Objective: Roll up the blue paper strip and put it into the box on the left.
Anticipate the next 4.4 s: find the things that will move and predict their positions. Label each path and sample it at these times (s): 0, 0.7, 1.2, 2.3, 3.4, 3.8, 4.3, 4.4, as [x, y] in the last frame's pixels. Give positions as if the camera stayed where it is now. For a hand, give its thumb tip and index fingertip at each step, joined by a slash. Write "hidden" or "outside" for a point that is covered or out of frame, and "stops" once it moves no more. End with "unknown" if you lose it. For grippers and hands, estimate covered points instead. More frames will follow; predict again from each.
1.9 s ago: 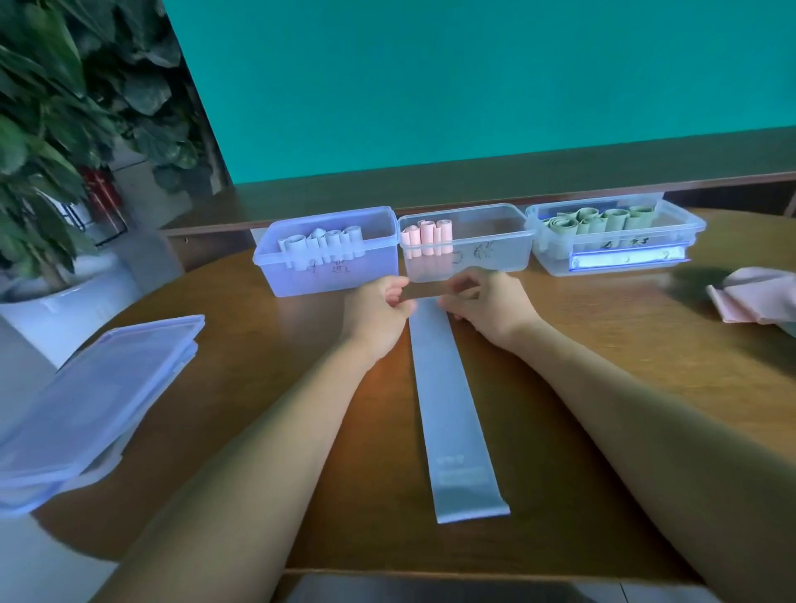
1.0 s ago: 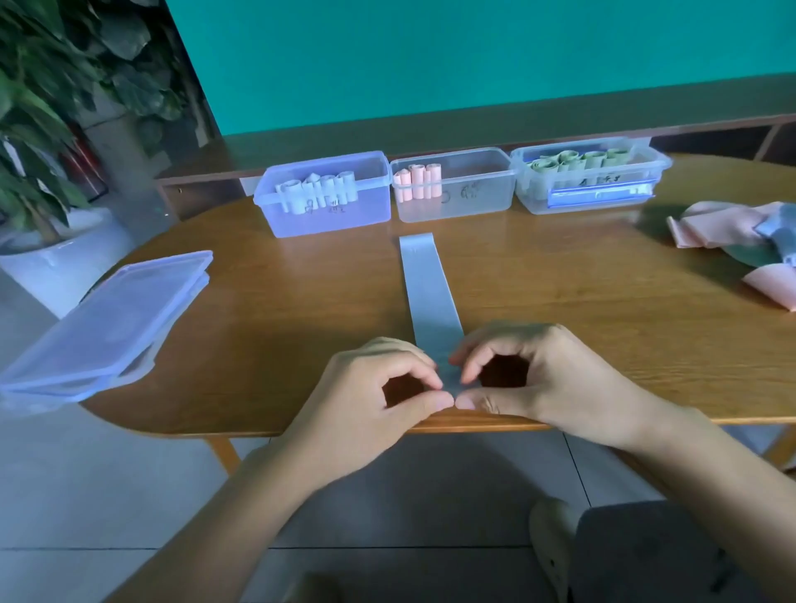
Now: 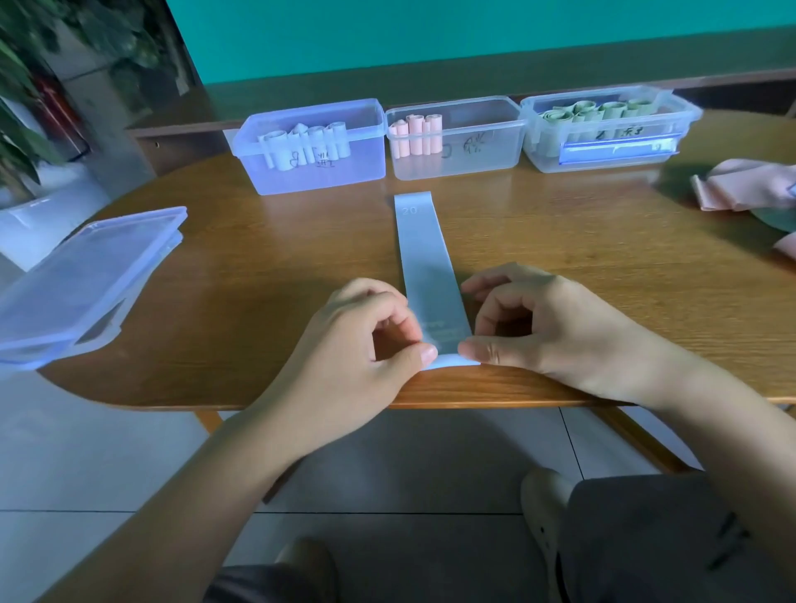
blue paper strip: [430, 276] [428, 269] [427, 270] [425, 266] [423, 255] [422, 256] [432, 268] [431, 263]
left hand: [433, 344]/[421, 343] [447, 352]/[439, 353] [438, 348]/[438, 344] [430, 330]/[431, 315] [417, 305]/[424, 291] [434, 312]/[424, 276] [442, 332]/[444, 297] [454, 337]/[446, 287]
right hand: [462, 354]/[484, 352] [462, 357]/[453, 357] [462, 342]/[457, 340] [461, 326]/[453, 323] [459, 305]/[444, 294] [461, 299]/[452, 290] [485, 253]/[471, 260] [475, 246]/[460, 248]

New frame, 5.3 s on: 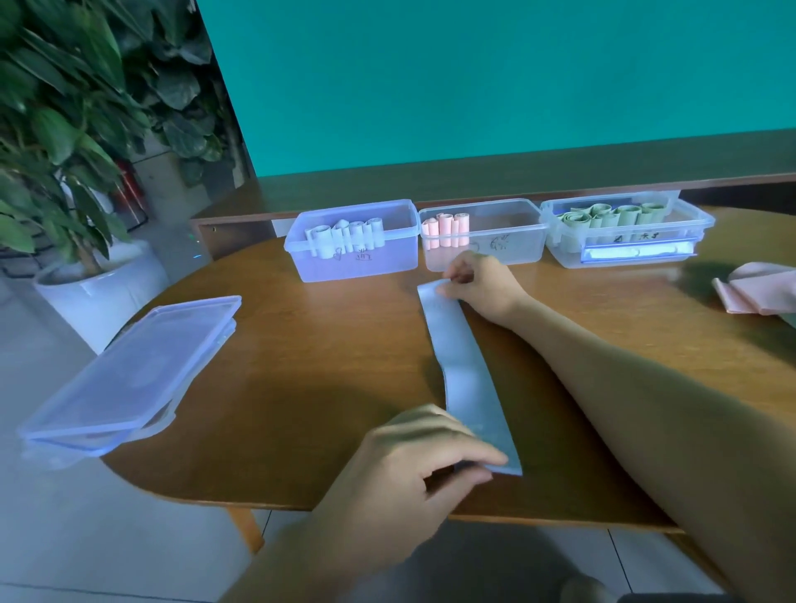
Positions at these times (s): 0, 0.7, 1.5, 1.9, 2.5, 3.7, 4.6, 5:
blue paper strip: [464, 370] [437, 360] [439, 363] stops
left hand: [486, 464]/[498, 447] [455, 452]/[471, 422] [463, 461]/[476, 449] [483, 516]/[476, 481] [443, 460]/[432, 435] [435, 437]/[427, 432] [447, 450]/[440, 447] [444, 428]/[435, 431]
right hand: [439, 288]/[448, 282] [419, 282]/[426, 267] [419, 284]/[417, 281] [412, 296]/[415, 288] [454, 418]/[450, 407] [482, 435]/[502, 443] [475, 454]/[481, 449] [465, 438]/[484, 442]

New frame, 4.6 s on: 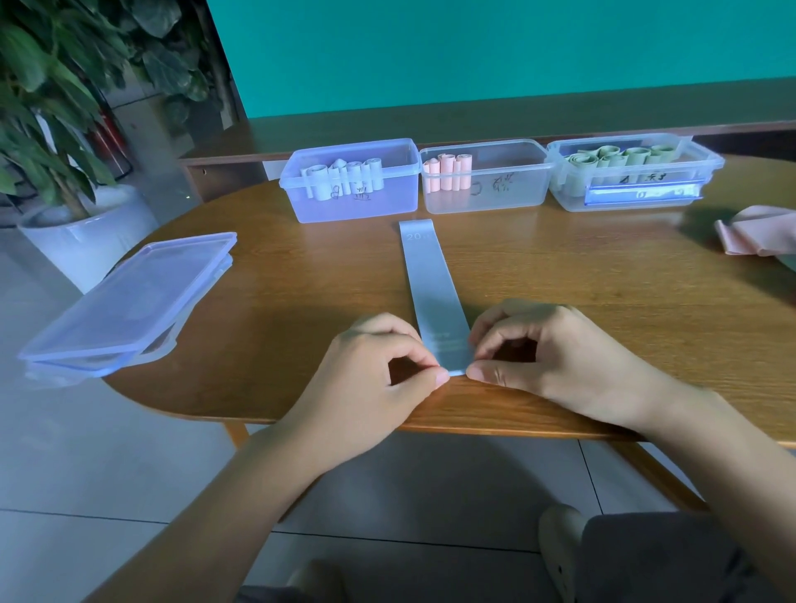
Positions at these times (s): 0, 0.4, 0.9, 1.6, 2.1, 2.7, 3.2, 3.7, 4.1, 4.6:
blue paper strip: [434, 296] [435, 295] [434, 293] [435, 294] [435, 292] [433, 288] [433, 287] [431, 284] [430, 282] [429, 277]
left hand: [445, 371]/[438, 370] [442, 352]/[432, 357] [437, 363]/[448, 364] [449, 352]/[449, 358] [449, 354]/[444, 352] [444, 352]/[448, 343] [439, 338]/[443, 336] [435, 335]/[435, 328] [426, 323]/[428, 319] [436, 316]/[437, 308]
right hand: [472, 374]/[477, 371] [461, 363]/[480, 367] [466, 372]/[462, 364] [464, 362]/[458, 363] [459, 350]/[472, 350] [465, 343]/[462, 348] [469, 347]/[466, 344] [468, 330]/[464, 333] [465, 326]/[457, 325] [462, 321]/[452, 313]

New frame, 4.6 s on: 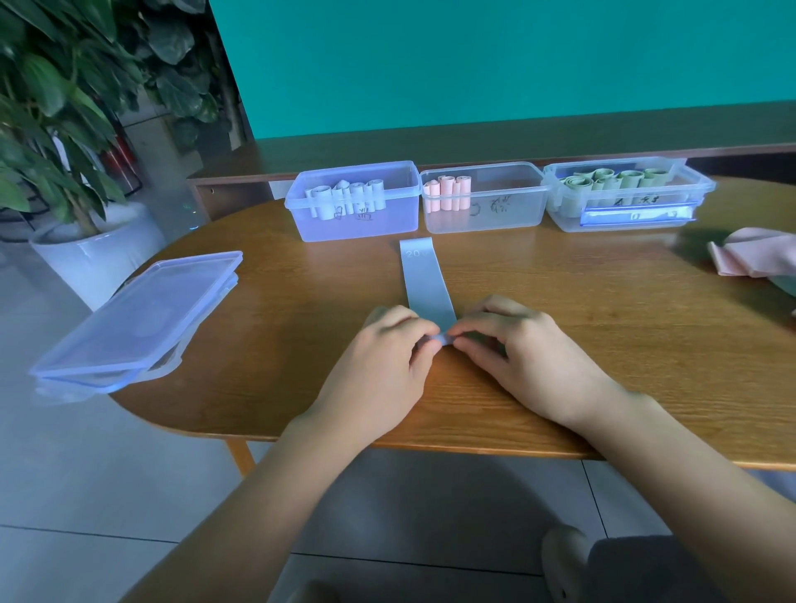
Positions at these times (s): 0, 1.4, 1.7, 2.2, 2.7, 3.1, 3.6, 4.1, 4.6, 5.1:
blue paper strip: [428, 297] [425, 282] [425, 280] [425, 275] [425, 271] [422, 267] [423, 263] [421, 259] [420, 252] [420, 247]
left hand: [435, 335]/[435, 327] [422, 322]/[430, 307] [420, 315]/[426, 293] [419, 307]/[425, 282] [421, 293]/[422, 271] [413, 284]/[421, 267] [414, 279]/[419, 259] [412, 269]/[415, 249] [408, 263]/[415, 241] [409, 256]/[413, 234]
right hand: [460, 340]/[450, 332] [452, 328]/[438, 302] [453, 323]/[436, 296] [455, 310]/[437, 290] [445, 295]/[439, 273] [434, 288]/[436, 267] [434, 282]/[432, 264] [433, 275]/[428, 258] [434, 264]/[428, 246] [431, 258]/[425, 241]

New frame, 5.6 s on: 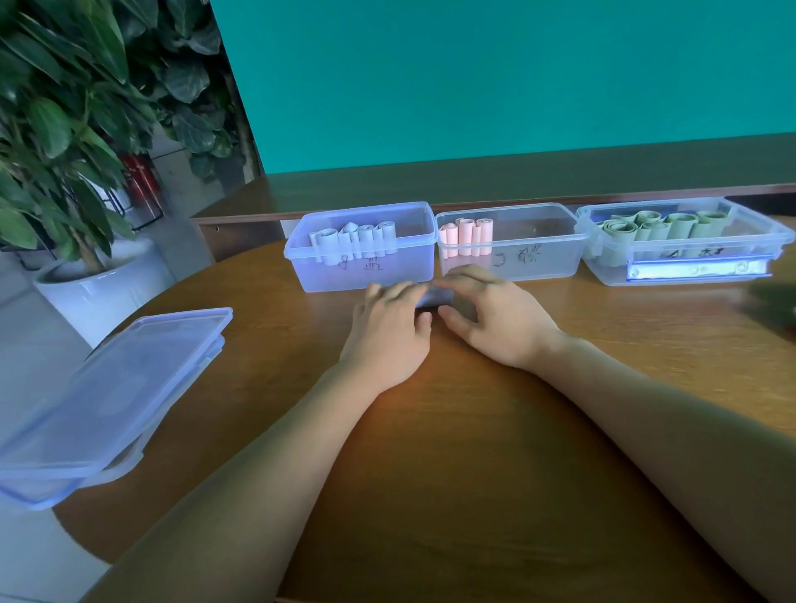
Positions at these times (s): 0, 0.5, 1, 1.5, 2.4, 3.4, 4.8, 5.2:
blue paper strip: [434, 297] [430, 290] [430, 283] [430, 295] [399, 230] stops
left hand: [426, 307]/[430, 278] [431, 297]/[429, 276] [421, 287]/[426, 277] [432, 306]/[434, 277] [395, 252]/[382, 230] [369, 247]/[357, 231] [378, 249]/[359, 229] [379, 250]/[360, 228]
right hand: [445, 306]/[434, 282] [449, 301]/[432, 277] [450, 288]/[431, 266] [450, 292]/[441, 277] [420, 230]/[427, 211] [398, 225]/[400, 214] [388, 220]/[418, 210] [391, 223]/[418, 211]

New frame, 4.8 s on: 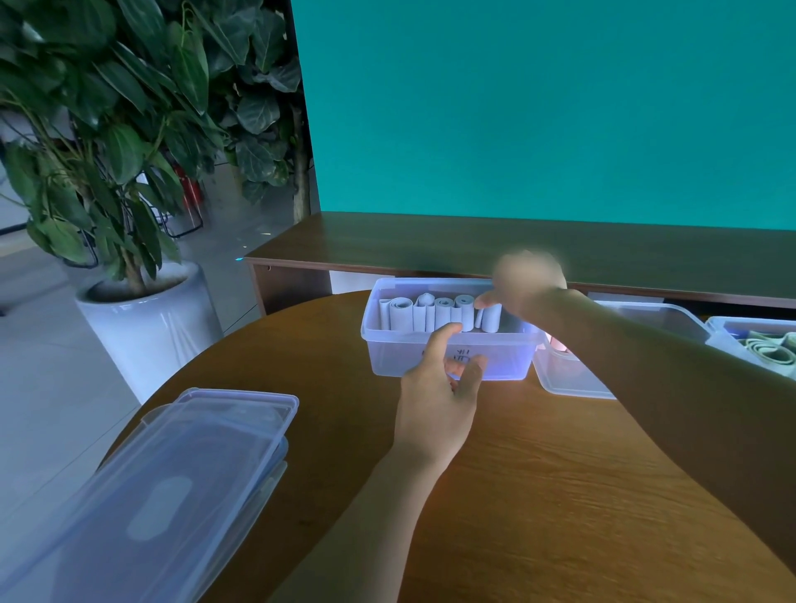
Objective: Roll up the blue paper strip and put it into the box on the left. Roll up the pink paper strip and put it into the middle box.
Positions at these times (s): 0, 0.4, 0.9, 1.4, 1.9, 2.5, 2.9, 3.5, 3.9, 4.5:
left hand: [480, 351]/[454, 319] [481, 351]/[455, 318] [481, 352]/[455, 319] [483, 354]/[458, 316] [545, 403]/[525, 357] outside outside outside unknown
right hand: [472, 298]/[510, 293] [476, 302]/[511, 295] [491, 303]/[504, 287] [494, 305]/[504, 286] [647, 346]/[658, 368] outside outside outside unknown

